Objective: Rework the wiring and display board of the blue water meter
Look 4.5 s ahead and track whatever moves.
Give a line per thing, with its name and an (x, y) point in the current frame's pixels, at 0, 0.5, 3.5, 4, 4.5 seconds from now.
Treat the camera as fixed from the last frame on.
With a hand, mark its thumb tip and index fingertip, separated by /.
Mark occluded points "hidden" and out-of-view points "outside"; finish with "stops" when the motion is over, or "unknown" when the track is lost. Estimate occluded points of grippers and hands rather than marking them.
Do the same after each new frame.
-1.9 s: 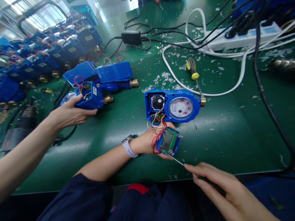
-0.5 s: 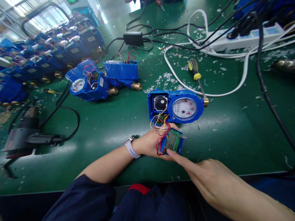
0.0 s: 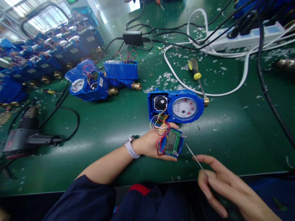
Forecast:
dark green-handled screwdriver: (205, 174) (191, 164) (185, 164) (186, 165) hidden
right hand: (210, 171)/(192, 151) (219, 183)/(196, 164) (216, 181)/(188, 166) (197, 172)/(180, 156) (196, 172)/(172, 155)

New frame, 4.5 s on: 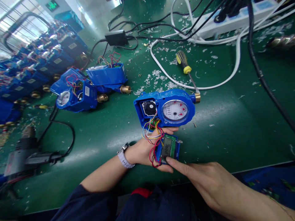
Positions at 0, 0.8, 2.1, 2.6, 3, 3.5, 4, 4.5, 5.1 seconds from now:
left hand: (171, 180)/(174, 135) (174, 182)/(178, 137) (179, 177)/(172, 130) (176, 176)/(173, 130) (174, 172)/(173, 129) (176, 164)/(172, 132) (175, 160)/(173, 134) (177, 163)/(174, 134) (178, 171)/(173, 133)
right hand: (195, 174)/(167, 159) (179, 173)/(160, 162) (180, 170)/(164, 154) (194, 168)/(168, 156) (203, 166)/(172, 158) (203, 170)/(169, 157) (205, 173)/(170, 159) (187, 169)/(166, 153) (179, 168)/(162, 152)

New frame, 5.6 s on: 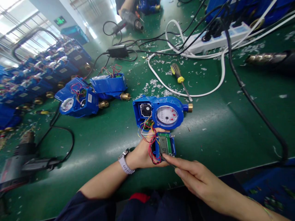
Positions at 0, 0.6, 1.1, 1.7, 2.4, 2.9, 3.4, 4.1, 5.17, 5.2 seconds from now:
dark green-handled screwdriver: (174, 166) hidden hidden (178, 165) (180, 167) (180, 166) (185, 164) (182, 167) (188, 191) (190, 188)
left hand: (172, 167)/(167, 132) (173, 168)/(164, 131) (175, 172)/(168, 132) (175, 169)/(166, 131) (179, 169)/(162, 130) (180, 167)/(163, 130) (176, 166)/(165, 130) (176, 160)/(163, 130) (171, 164)/(166, 131) (171, 164)/(167, 131)
right hand: (174, 168)/(160, 156) (183, 165)/(161, 158) (178, 164)/(161, 158) (178, 165)/(163, 156) (179, 164)/(167, 154) (181, 165)/(170, 152) (191, 164)/(170, 153) (177, 165)/(172, 156) (196, 194)/(181, 187) (199, 192)/(183, 183)

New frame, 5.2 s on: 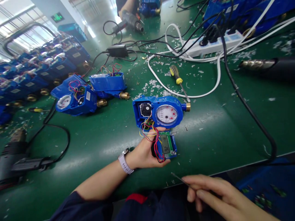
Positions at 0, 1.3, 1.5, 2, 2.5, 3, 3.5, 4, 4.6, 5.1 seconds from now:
LCD display board in blue holder: (166, 145) (165, 145) (165, 145) (163, 145) (164, 147) (163, 145) (164, 152) (149, 151) (153, 153) (150, 154)
dark green-handled screwdriver: (187, 185) (195, 162) (193, 163) (183, 165) (189, 169) (196, 175) (204, 181) (187, 155) (169, 153) (163, 150)
left hand: (169, 162)/(165, 130) (168, 164)/(167, 131) (169, 165)/(169, 131) (168, 165)/(169, 132) (168, 172)/(170, 136) (167, 169)/(168, 132) (160, 175)/(170, 131) (140, 151)/(147, 137) (157, 165)/(151, 139) (148, 154)/(149, 139)
right hand: (196, 189)/(181, 181) (194, 162)/(179, 162) (191, 162)/(177, 165) (189, 167)/(167, 151) (197, 165)/(161, 159) (179, 168)/(161, 155) (207, 175)/(184, 162) (191, 162)/(177, 149) (179, 158)/(165, 153) (178, 156)/(162, 151)

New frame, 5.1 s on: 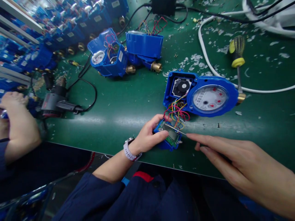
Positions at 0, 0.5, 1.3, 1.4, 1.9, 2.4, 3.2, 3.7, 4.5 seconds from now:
dark green-handled screwdriver: (186, 135) (183, 128) (184, 129) (185, 128) (185, 128) (185, 129) (194, 136) (192, 133) (187, 127)
left hand: (169, 133)/(171, 121) (163, 127)/(161, 115) (175, 148)/(167, 120) (177, 152)/(167, 120) (173, 145)/(167, 121) (175, 144)/(167, 119) stops
right hand: (205, 148)/(185, 136) (203, 140)/(185, 130) (211, 140)/(188, 130) (212, 142)/(189, 131) (212, 142)/(189, 131) (216, 147)/(187, 130) (209, 153)/(188, 139) unknown

